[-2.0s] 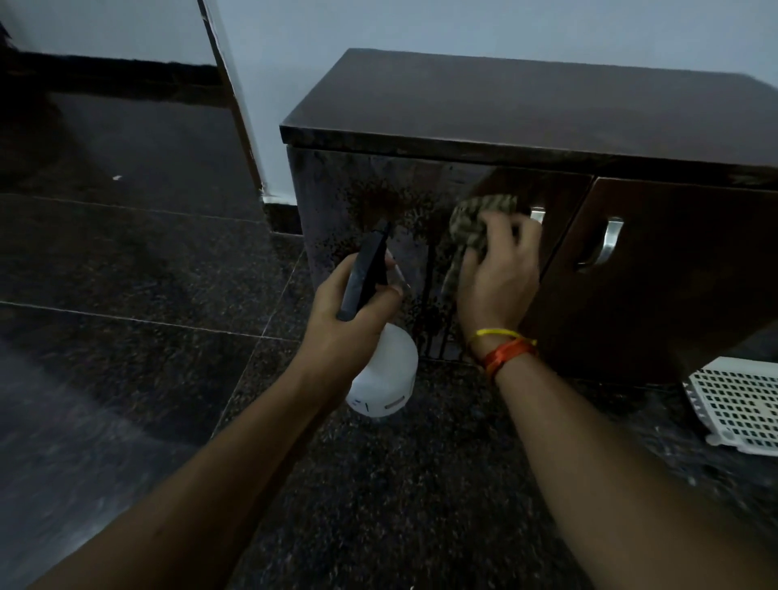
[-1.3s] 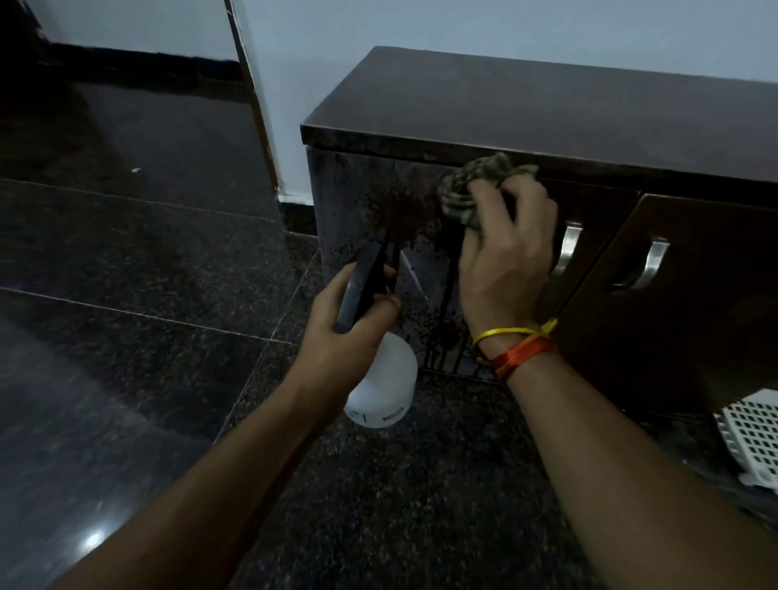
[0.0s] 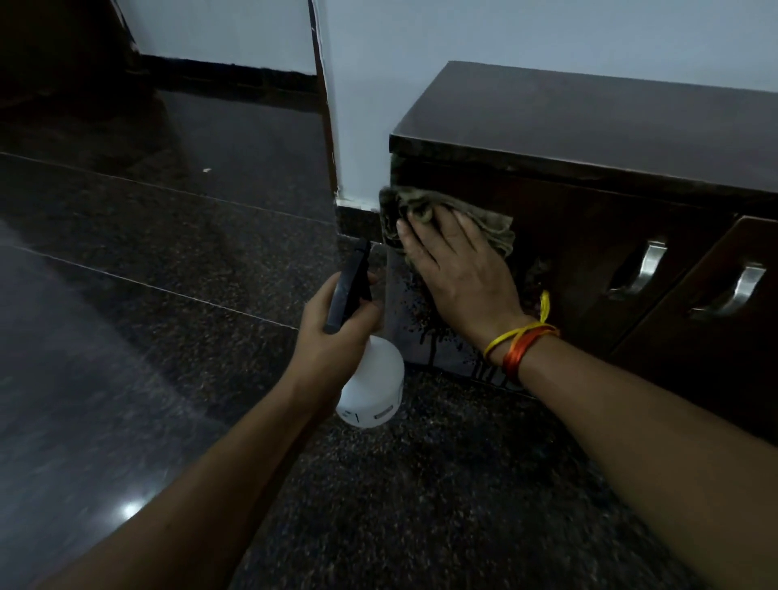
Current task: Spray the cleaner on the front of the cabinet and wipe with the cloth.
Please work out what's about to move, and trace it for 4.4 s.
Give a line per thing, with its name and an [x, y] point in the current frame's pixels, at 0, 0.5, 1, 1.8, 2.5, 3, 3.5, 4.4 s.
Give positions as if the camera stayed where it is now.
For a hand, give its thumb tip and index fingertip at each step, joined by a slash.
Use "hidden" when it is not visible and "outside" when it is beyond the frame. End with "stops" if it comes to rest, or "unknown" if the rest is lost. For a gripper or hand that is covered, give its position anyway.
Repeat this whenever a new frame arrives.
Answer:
white spray bottle with black trigger: [370, 359] [350, 362] [354, 362] [341, 365] [340, 368] [344, 382] [360, 369] [406, 379]
green checked cloth: [442, 217] [435, 242] [417, 253] [401, 232] [403, 282] [396, 341] [403, 352] [496, 364]
left hand: [376, 299]/[383, 291] [356, 308]/[364, 294] [357, 312]/[362, 304] [345, 314]/[354, 294] [344, 319]/[355, 301] [350, 337]/[361, 322] [359, 322]/[367, 303] [415, 332]/[430, 323]
right hand: [438, 252]/[411, 215] [426, 289]/[409, 242] [418, 297]/[398, 257] [409, 265]/[390, 229] [412, 316]/[395, 278] [409, 375]/[394, 345] [418, 389]/[408, 365] [513, 408]/[487, 363]

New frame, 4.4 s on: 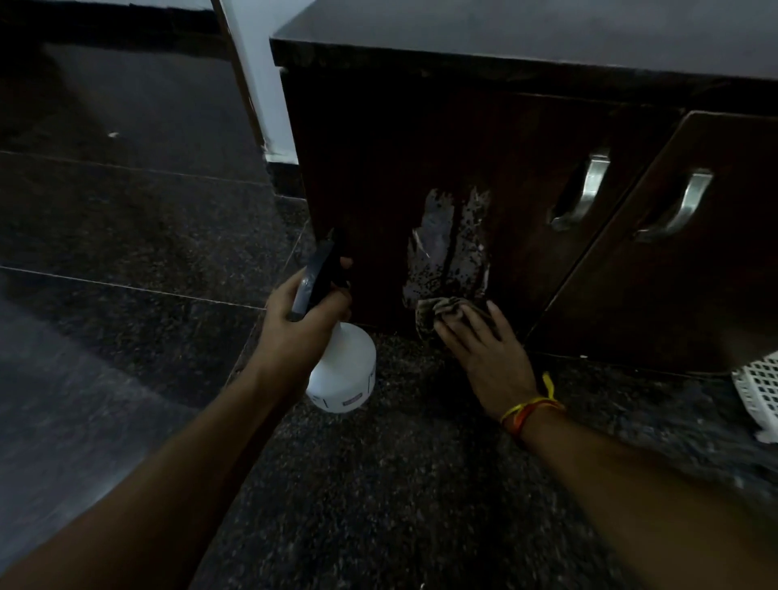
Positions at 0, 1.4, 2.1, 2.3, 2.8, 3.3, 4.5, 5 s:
white spray bottle with black trigger: [338, 344] [356, 326] [340, 333] [333, 333] [338, 330] [353, 330] [359, 337] [317, 339]
green checked cloth: [449, 315] [475, 217] [449, 240] [441, 287] [434, 274] [472, 330] [514, 319] [434, 314]
left hand: [344, 290]/[358, 277] [355, 265]/[361, 242] [339, 279]/[348, 258] [334, 276]/[341, 253] [337, 277]/[347, 260] [353, 275]/[362, 254] [360, 281]/[372, 260] [311, 289]/[320, 284]
right hand: [469, 358]/[439, 315] [448, 263]/[446, 205] [434, 290]/[415, 238] [436, 342]/[413, 294] [429, 327]/[403, 277] [479, 374]/[457, 354] [503, 375]/[483, 321] [433, 350]/[408, 320]

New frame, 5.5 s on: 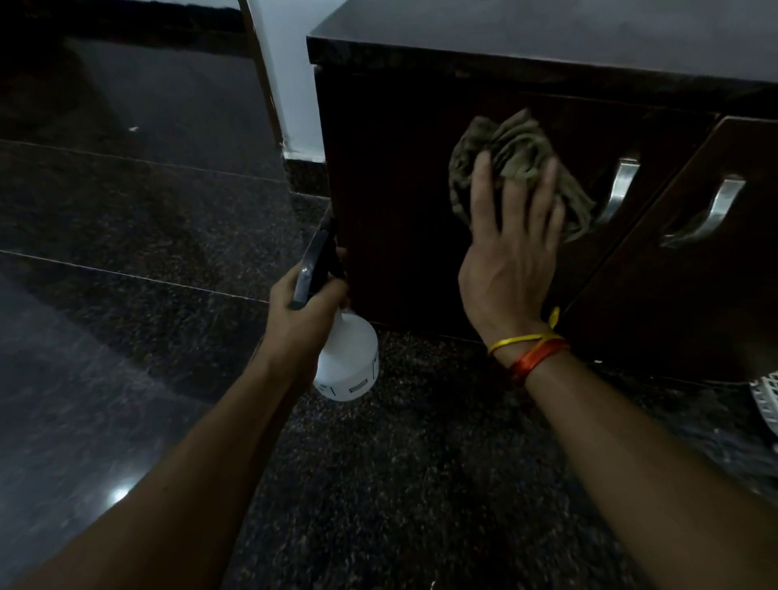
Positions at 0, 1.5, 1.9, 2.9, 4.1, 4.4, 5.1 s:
white spray bottle with black trigger: [342, 332] [311, 328] [336, 326] [373, 313] [444, 309] [475, 311] [507, 317]
green checked cloth: [513, 168] [383, 307] [412, 285] [561, 122] outside outside outside
left hand: [337, 282]/[347, 285] [307, 276]/[318, 256] [337, 272]/[339, 273] [371, 251]/[385, 233] [449, 252]/[463, 230] [478, 256]/[506, 242] [522, 268]/[540, 247]
right hand: [493, 226]/[491, 156] [371, 352]/[363, 358] [419, 341]/[400, 310] [525, 175]/[571, 80] [763, 147]/outside outside outside

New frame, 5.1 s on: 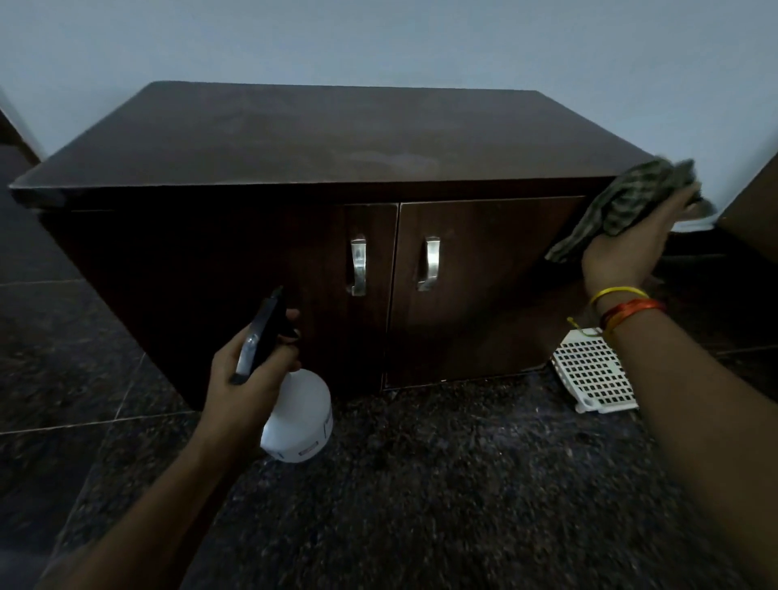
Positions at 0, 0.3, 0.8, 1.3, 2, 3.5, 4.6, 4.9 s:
white spray bottle with black trigger: [291, 391] [279, 395] [217, 415] [182, 421] [104, 438] [297, 386] [352, 393] [418, 395]
green checked cloth: [630, 201] [555, 298] [413, 365] [284, 280] [126, 221] [448, 305] [447, 320] [493, 326]
left hand: [298, 342]/[305, 322] [280, 348]/[291, 323] [217, 366]/[225, 339] [169, 367]/[182, 349] [84, 385]/[96, 391] [290, 336]/[299, 308] [350, 337]/[355, 312] [426, 341]/[425, 314]
right hand: [613, 223]/[693, 192] [532, 315]/[587, 302] [394, 367]/[430, 365] [264, 317]/[266, 264] [94, 269]/[48, 224] [472, 304]/[486, 277] [471, 317]/[488, 298] [509, 330]/[512, 305]

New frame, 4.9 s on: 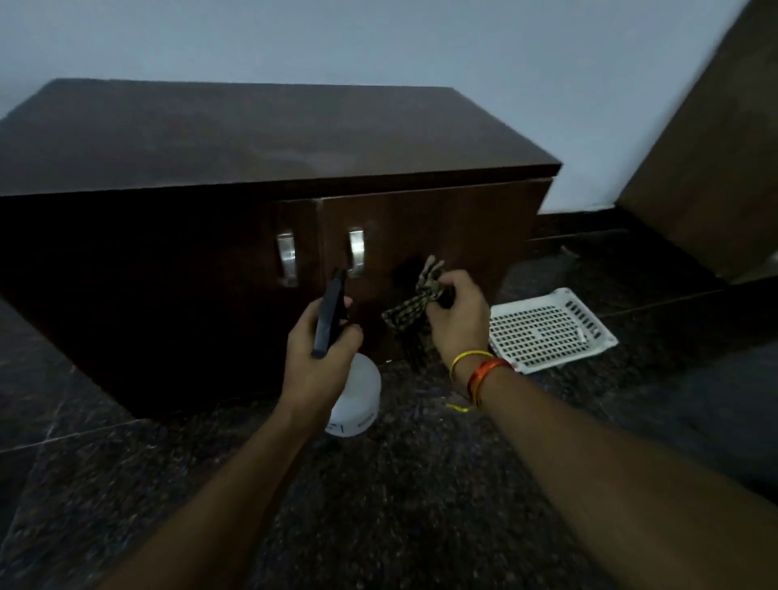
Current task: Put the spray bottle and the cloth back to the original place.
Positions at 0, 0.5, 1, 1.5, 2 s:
white spray bottle with black trigger: [351, 371] [512, 321] [555, 305] [546, 308] [549, 317]
green checked cloth: [419, 304] [563, 283] [584, 297] [567, 313] [560, 322]
left hand: [355, 322]/[353, 298] [518, 274]/[511, 246] [566, 264]/[551, 251] [557, 276]/[533, 267] [567, 296]/[540, 278]
right hand: [433, 307]/[434, 284] [580, 274]/[579, 259] [602, 286]/[602, 275] [585, 305]/[579, 298] [566, 315]/[560, 309]

